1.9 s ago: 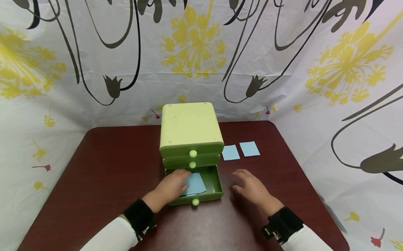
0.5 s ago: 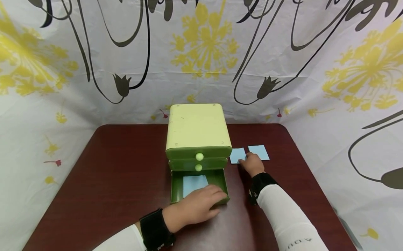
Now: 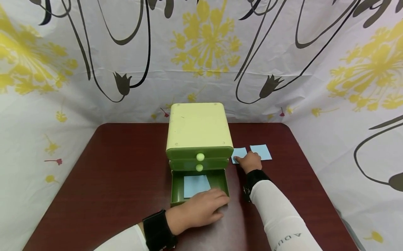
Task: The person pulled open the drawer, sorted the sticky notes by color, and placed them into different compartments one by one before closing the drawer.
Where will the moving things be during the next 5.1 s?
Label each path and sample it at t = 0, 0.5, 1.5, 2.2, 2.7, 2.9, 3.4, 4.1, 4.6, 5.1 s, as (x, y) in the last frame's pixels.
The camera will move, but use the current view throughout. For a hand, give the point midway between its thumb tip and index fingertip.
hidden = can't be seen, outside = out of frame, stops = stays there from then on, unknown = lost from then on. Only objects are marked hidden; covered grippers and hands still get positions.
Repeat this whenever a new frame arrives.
light blue sticky note: (239, 155) (239, 155) (250, 169) (217, 183) (199, 188) stops
left hand: (229, 210) (228, 209) (213, 201) (196, 200) (189, 200) (188, 201) (191, 201) (207, 200) (222, 205) (227, 208)
right hand: (244, 158) (243, 161) (262, 169) (227, 182) (207, 184) (204, 183) (205, 183) (228, 177) (259, 161) (269, 157)

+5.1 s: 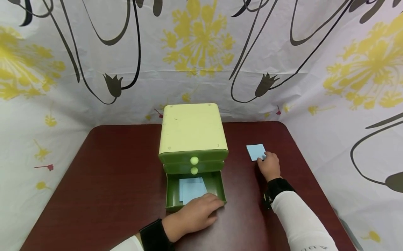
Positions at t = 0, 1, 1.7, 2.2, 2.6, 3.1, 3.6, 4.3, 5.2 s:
light blue sticky note: (256, 152) (256, 152) (252, 156) (254, 168) (244, 175) (210, 187) (187, 196) (187, 195) (188, 192)
left hand: (223, 211) (225, 215) (220, 212) (211, 208) (197, 201) (175, 195) (158, 190) (148, 171) (151, 126)
right hand: (266, 156) (263, 156) (261, 157) (263, 169) (254, 174) (222, 183) (200, 188) (204, 183) (237, 192)

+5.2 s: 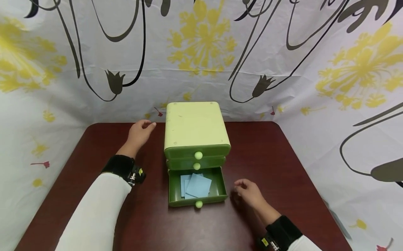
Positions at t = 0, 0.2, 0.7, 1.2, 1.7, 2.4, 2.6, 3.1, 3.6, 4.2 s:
green drawer with round knob: (198, 192) (198, 192) (198, 192) (198, 192) (198, 192) (198, 191) (197, 189) (196, 181) (196, 177) (195, 174)
left hand: (154, 123) (158, 115) (167, 103) (172, 103) (174, 105) (173, 106) (174, 106) (174, 107) stops
right hand: (237, 187) (236, 200) (217, 212) (204, 212) (196, 210) (196, 205) (196, 202) (194, 192) (194, 185) (193, 180)

